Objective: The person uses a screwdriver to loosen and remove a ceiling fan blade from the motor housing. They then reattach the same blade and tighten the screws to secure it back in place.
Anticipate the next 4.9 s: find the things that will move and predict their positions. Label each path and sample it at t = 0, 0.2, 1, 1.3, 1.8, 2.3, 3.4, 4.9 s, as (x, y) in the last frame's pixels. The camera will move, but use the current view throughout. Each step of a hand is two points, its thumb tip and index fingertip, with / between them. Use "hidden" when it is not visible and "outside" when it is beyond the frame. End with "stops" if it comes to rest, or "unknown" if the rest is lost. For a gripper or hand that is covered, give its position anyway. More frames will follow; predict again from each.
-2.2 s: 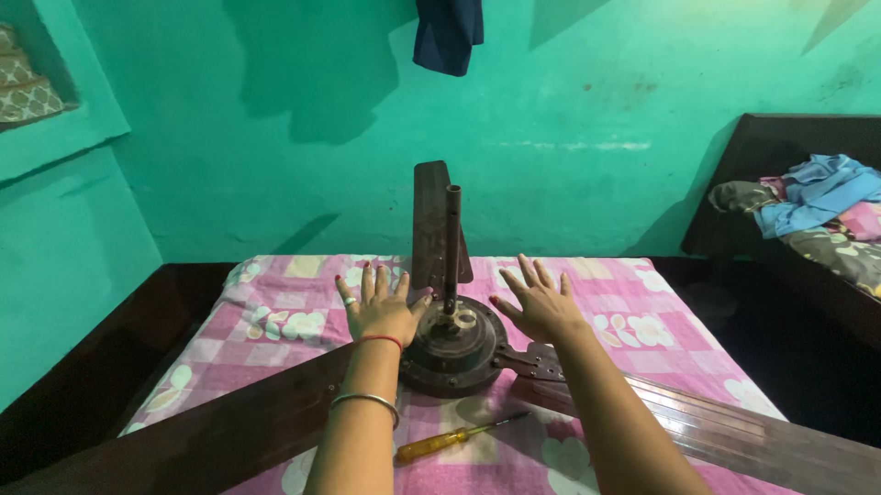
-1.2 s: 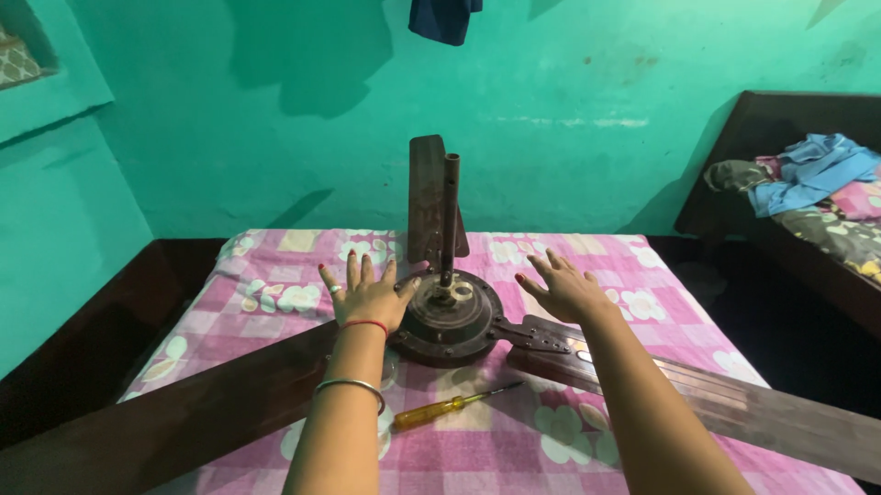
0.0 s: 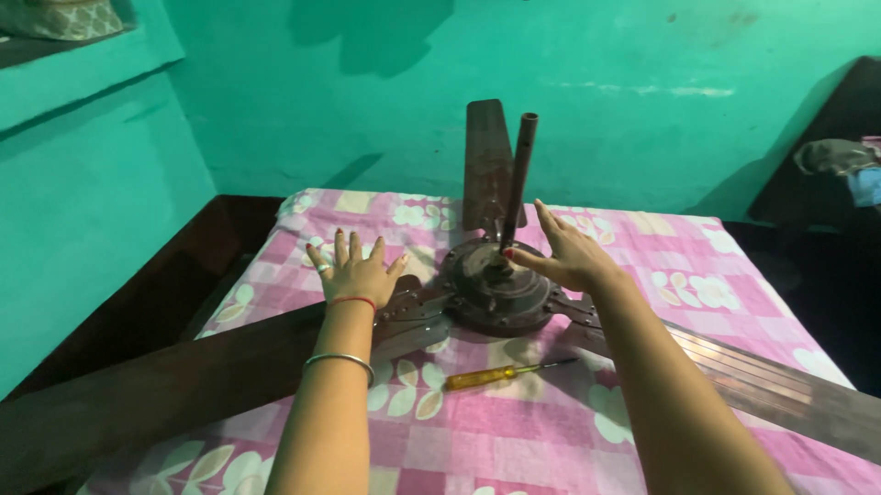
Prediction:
left hand: (403, 259)/(378, 239) (374, 276)/(347, 257) (485, 278)/(462, 249) (476, 271)/(454, 242) (451, 249)/(428, 219) (325, 272)/(298, 249) (498, 147)/(469, 100) (389, 187)/(432, 168)
right hand: (512, 256)/(541, 201) (489, 271)/(518, 216) (611, 301)/(634, 275) (601, 297)/(622, 270) (520, 241)/(541, 203) (435, 224)/(466, 157) (626, 98)/(675, 25) (671, 164)/(622, 165)

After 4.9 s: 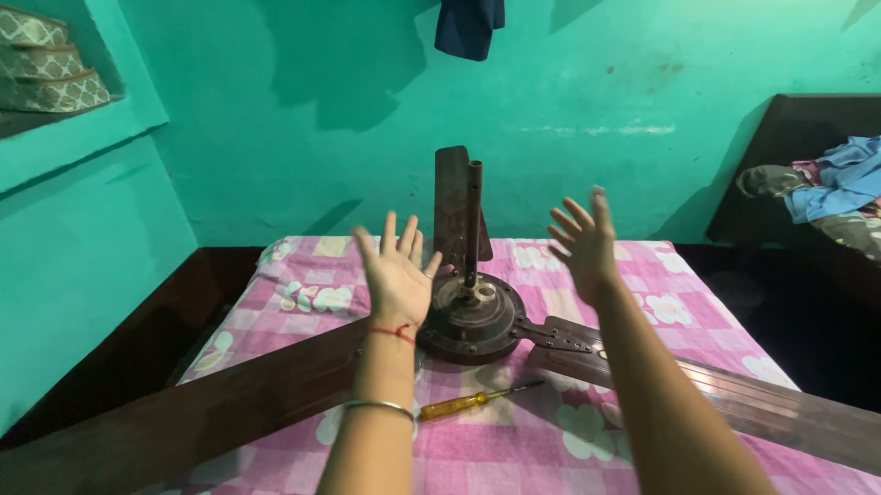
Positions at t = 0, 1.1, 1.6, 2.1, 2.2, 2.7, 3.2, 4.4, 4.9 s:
yellow-handled screwdriver: (463, 403) (463, 403) (463, 403) (463, 403) (463, 403) (451, 381) (444, 250) (523, 249) (518, 248)
left hand: (352, 229)/(395, 209) (460, 300)/(436, 264) (464, 365)/(444, 307) (468, 365)/(442, 320) (468, 378)/(450, 370) (458, 389)/(455, 371) (458, 257)/(438, 217) (534, 262)/(526, 214) (530, 259)/(519, 213)
right hand: (599, 196)/(565, 198) (488, 323)/(514, 274) (494, 347)/(520, 302) (490, 351)/(518, 304) (491, 353)/(518, 305) (491, 353)/(518, 307) (495, 354)/(521, 307) (523, 379)/(532, 316) (523, 380)/(533, 317)

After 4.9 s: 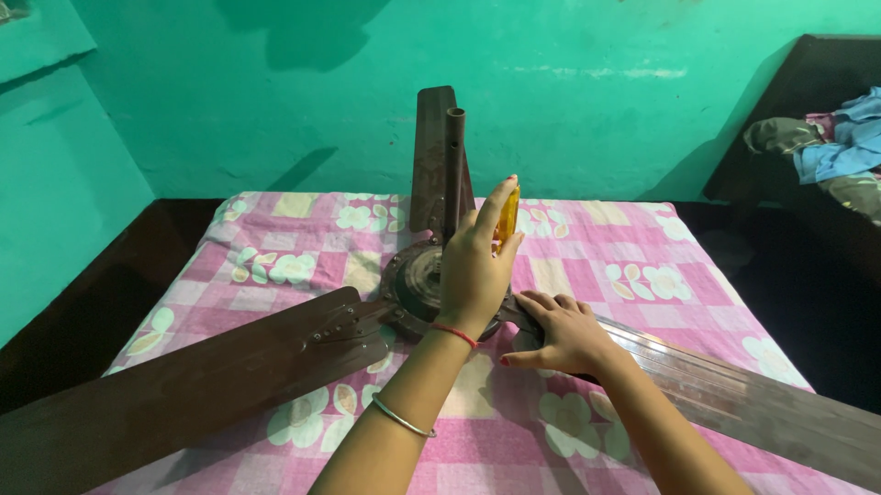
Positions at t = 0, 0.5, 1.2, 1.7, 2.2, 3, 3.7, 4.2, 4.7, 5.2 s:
yellow-handled screwdriver: (508, 221) (506, 219) (528, 223) (512, 221) (524, 218) (531, 220) (539, 222) (536, 220) (521, 212) (526, 212)
left hand: (522, 235)/(511, 180) (520, 232)/(510, 179) (540, 236)/(543, 178) (522, 236)/(521, 179) (534, 227)/(538, 179) (545, 221)/(551, 169) (551, 229)/(555, 179) (548, 208)/(560, 169) (530, 209)/(538, 167) (539, 217)/(544, 170)
right hand: (509, 367)/(522, 294) (511, 368)/(524, 295) (515, 332)/(522, 306) (515, 329)/(522, 306) (514, 330)/(521, 310) (514, 332)/(519, 313) (513, 330)/(520, 308) stops

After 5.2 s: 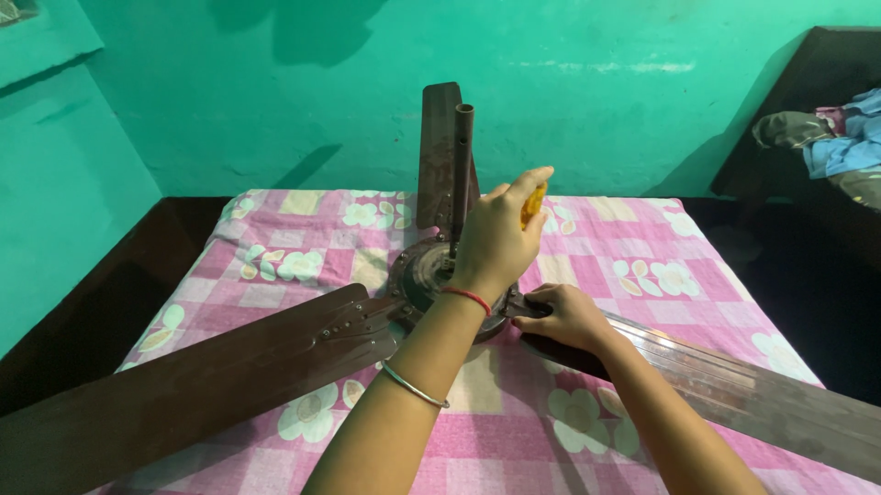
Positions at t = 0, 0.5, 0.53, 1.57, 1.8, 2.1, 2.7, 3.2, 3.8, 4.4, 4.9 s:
left hand: (546, 210)/(550, 163) (553, 217)/(559, 170) (553, 218)/(559, 169) (559, 219)/(564, 168) (556, 221)/(559, 167) (555, 223)/(543, 172) (556, 227)/(556, 173) (531, 229)/(552, 168) (546, 236)/(548, 175) (553, 217)/(556, 164) (540, 218)/(551, 169)

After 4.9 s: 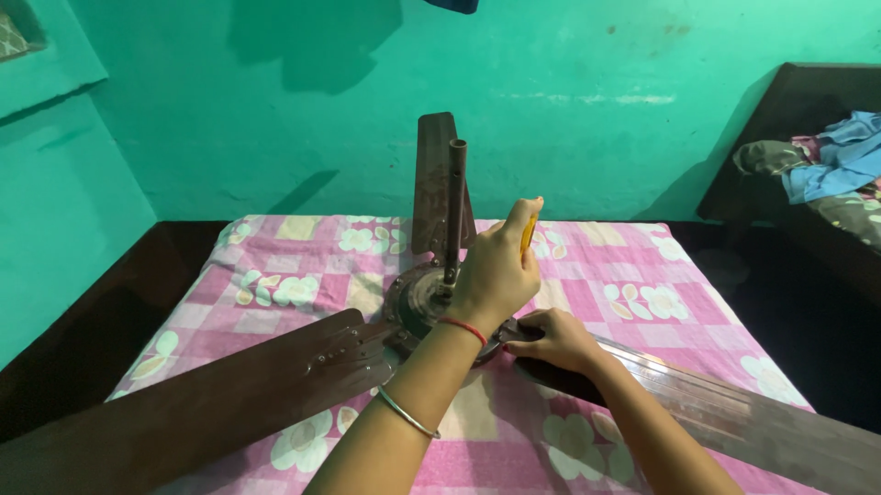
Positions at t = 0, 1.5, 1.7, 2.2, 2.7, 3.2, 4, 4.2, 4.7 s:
left hand: (530, 243)/(540, 197) (525, 249)/(541, 193) (549, 255)/(556, 200) (538, 238)/(545, 191) (533, 246)/(522, 194) (527, 246)/(539, 194) (544, 252)/(549, 197) (542, 249)/(544, 192) (538, 245)/(536, 191)

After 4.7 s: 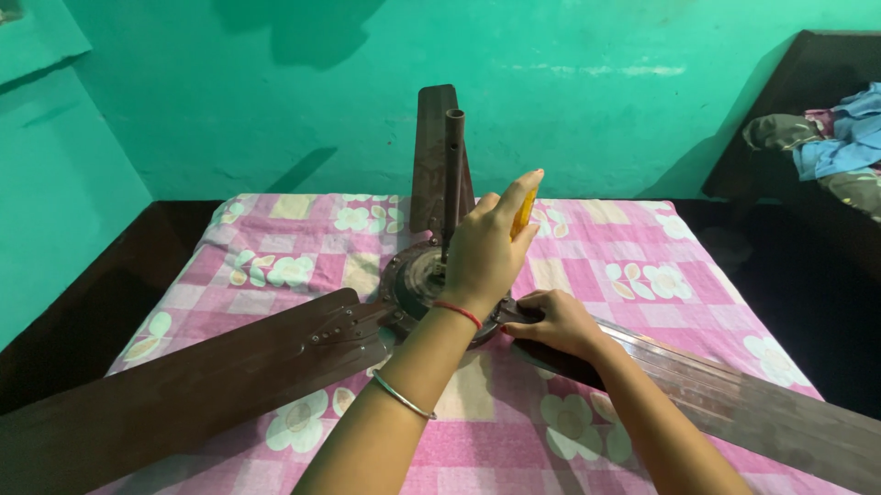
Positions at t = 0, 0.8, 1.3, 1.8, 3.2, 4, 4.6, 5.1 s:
left hand: (536, 225)/(535, 169) (533, 223)/(542, 168) (542, 222)/(551, 173) (533, 220)/(547, 167) (547, 220)/(553, 171) (532, 216)/(535, 165) stops

